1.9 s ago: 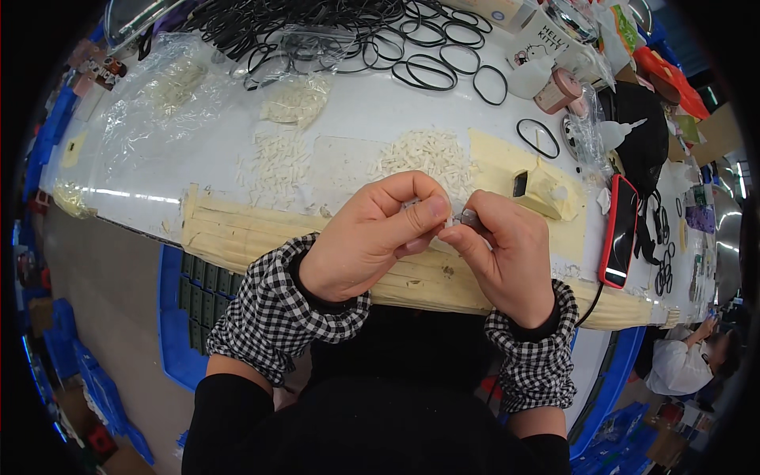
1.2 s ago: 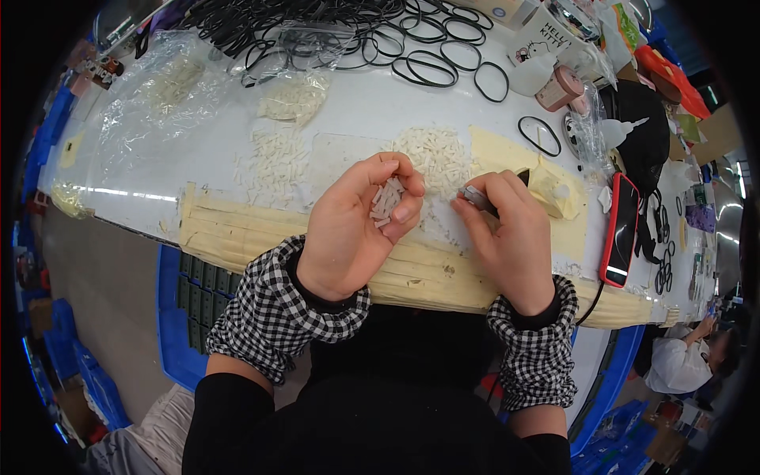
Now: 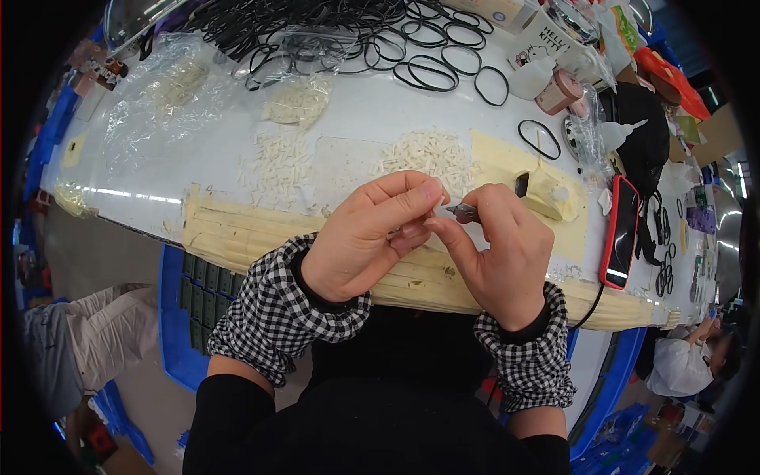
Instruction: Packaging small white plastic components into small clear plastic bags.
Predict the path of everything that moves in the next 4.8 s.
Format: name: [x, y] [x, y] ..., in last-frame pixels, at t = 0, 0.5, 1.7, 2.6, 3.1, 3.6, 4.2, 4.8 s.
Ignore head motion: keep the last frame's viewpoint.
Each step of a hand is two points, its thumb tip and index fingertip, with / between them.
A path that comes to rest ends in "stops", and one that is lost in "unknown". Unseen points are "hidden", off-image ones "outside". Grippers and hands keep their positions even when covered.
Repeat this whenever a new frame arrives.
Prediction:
small metal trimming knife: [465, 213] [465, 206] [475, 200] [475, 194] [485, 217] [508, 210] [510, 210] [507, 215]
handful of small white plastic pieces: hidden hidden [384, 202] [384, 218] hidden hidden hidden hidden
left hand: [430, 183]/[443, 199] [429, 184]/[442, 201] [379, 166]/[396, 171] [405, 162]/[419, 169] [435, 187]/[447, 198] [301, 116]/[325, 88] [244, 102]/[273, 81] [454, 180]/[463, 194]
right hand: [431, 221]/[472, 216] [438, 213]/[474, 216] [466, 203]/[474, 194] [464, 197]/[470, 190] [451, 208]/[466, 204] [478, 190]/[485, 194] [480, 194]/[488, 198] [477, 202]/[487, 200]

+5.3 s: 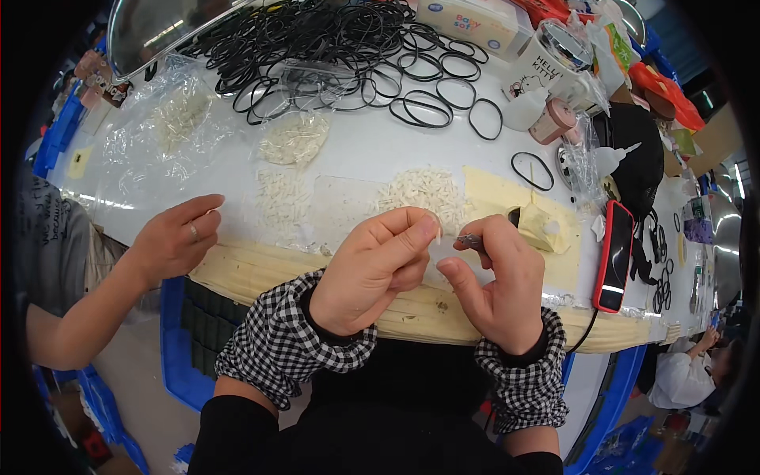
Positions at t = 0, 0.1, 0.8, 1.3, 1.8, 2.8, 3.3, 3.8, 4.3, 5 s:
small metal trimming knife: [469, 242] [468, 246] [460, 248] [460, 250] [459, 250] [459, 251] [459, 251] [468, 240] [443, 235] [472, 227]
left hand: [428, 220]/[441, 237] [430, 221]/[441, 239] [432, 227]/[438, 245] [432, 227]/[432, 248] [431, 228]/[440, 244] [430, 227]/[440, 243] [428, 227]/[436, 243] [374, 196]/[389, 204] [388, 189]/[406, 198] [428, 213]/[443, 212]
right hand: [434, 259]/[466, 246] [432, 260]/[467, 250] [429, 258]/[466, 258] stops

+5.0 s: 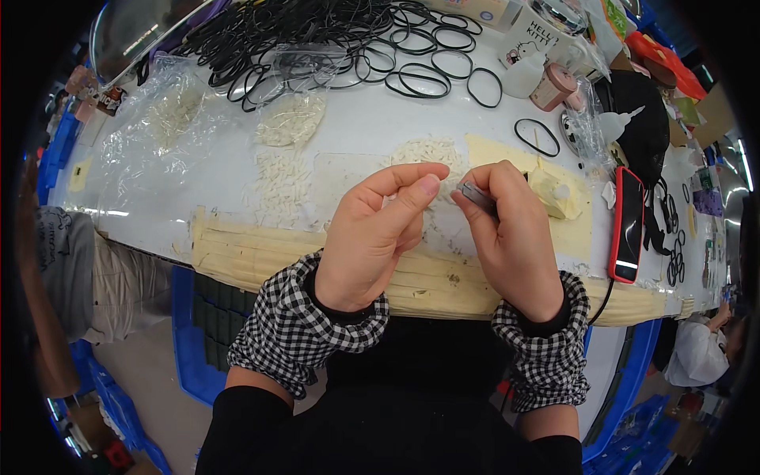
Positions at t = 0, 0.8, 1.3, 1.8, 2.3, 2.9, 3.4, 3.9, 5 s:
small metal trimming knife: [476, 196] [490, 211] [467, 213] [466, 217] [469, 231] [485, 228] [511, 218] [506, 237] [477, 226]
small white plastic piece: hidden [445, 195] [446, 216] [444, 218] hidden hidden hidden hidden hidden
small white plastic piece: hidden hidden hidden hidden hidden [456, 209] [457, 202] [457, 204] [456, 233]
left hand: [429, 182]/[445, 181] [429, 185]/[439, 193] [432, 192]/[445, 215] [428, 191]/[436, 215] [389, 168]/[408, 180] [440, 197]/[449, 217] [437, 197]/[448, 211] [438, 203]/[450, 212] [448, 215]/[454, 229]
right hand: [465, 206]/[474, 192] [445, 212]/[463, 203] [437, 230]/[477, 222] [438, 231]/[479, 227] [466, 239]/[476, 228] [468, 212]/[478, 202] [474, 210]/[477, 201] [475, 219]/[465, 196] [451, 246]/[485, 235]

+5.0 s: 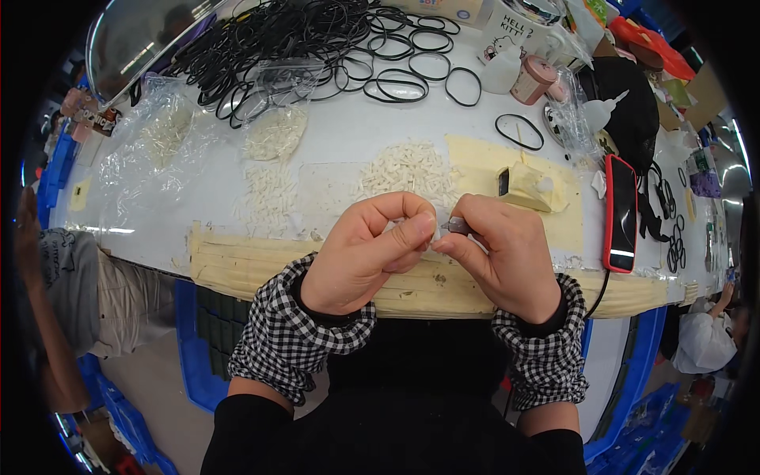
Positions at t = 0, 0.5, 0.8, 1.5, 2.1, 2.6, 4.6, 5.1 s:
small metal trimming knife: [458, 226] [458, 230] [458, 230] [444, 232] [492, 221] [488, 223] [455, 223] [455, 223]
left hand: [425, 217]/[434, 230] [427, 221]/[433, 233] [428, 223]/[432, 235] [360, 177]/[375, 189] [423, 211]/[446, 221] [417, 207]/[434, 213] unknown
right hand: [432, 247]/[467, 234] [433, 250]/[467, 240] [433, 250]/[468, 240] [439, 244]/[447, 228] [451, 215]/[452, 204] [457, 222]/[444, 198] [425, 239]/[462, 232] [424, 242]/[461, 235]

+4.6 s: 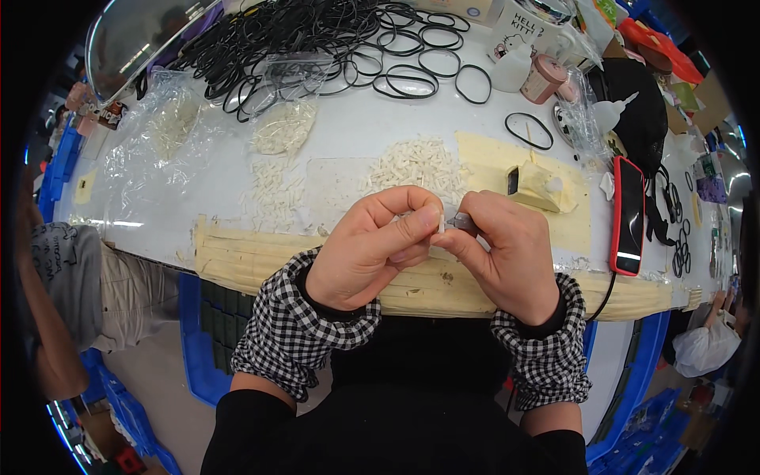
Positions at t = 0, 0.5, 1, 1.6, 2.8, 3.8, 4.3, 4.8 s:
small metal trimming knife: [463, 222] [463, 222] [480, 204] [433, 202] [503, 230] [463, 218] [460, 220] [456, 222]
handful of small white plastic pieces: hidden hidden [383, 242] [354, 209] hidden hidden hidden hidden
small white plastic piece: hidden [442, 223] [426, 204] hidden hidden hidden hidden hidden
right hand: [433, 239]/[470, 232] [431, 241]/[468, 235] [445, 222]/[475, 217] [434, 211]/[439, 200] [438, 234]/[471, 212] [434, 238]/[470, 228] [432, 241]/[464, 228] [430, 242]/[459, 230]

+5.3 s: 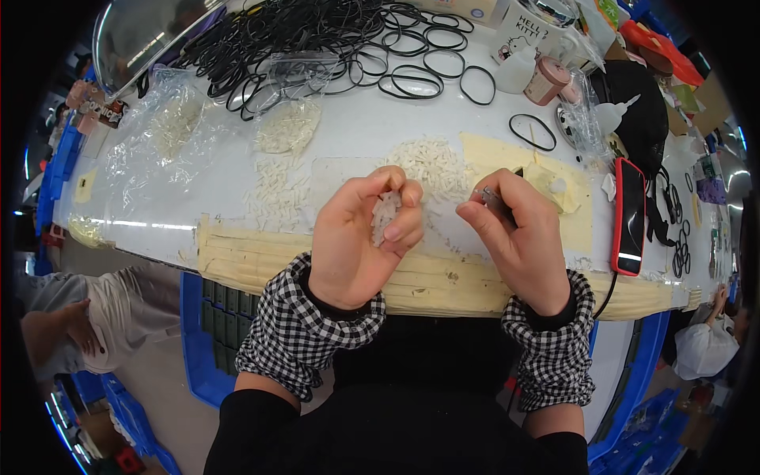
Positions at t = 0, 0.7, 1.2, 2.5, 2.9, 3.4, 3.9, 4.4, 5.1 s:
small metal trimming knife: [494, 202] [477, 228] [471, 206] [461, 214] [443, 216] [437, 215] [506, 233] [496, 245] [497, 242]
handful of small white plastic pieces: [385, 216] hidden hidden hidden [358, 204] [360, 204] hidden hidden hidden
left hand: [383, 172]/[399, 183] [423, 186]/[447, 206] [420, 190]/[437, 200] [428, 197]/[439, 205] [344, 171]/[358, 173] [355, 158]/[371, 166] [418, 181]/[440, 198] [429, 197]/[444, 212] [428, 191]/[444, 204]
right hand: [462, 210]/[485, 208] [461, 210]/[462, 197] [439, 222]/[472, 207] [438, 227]/[471, 223] [438, 223]/[448, 215] [439, 228]/[444, 212] [462, 207]/[470, 195] [454, 219]/[457, 194] [446, 223]/[458, 200]

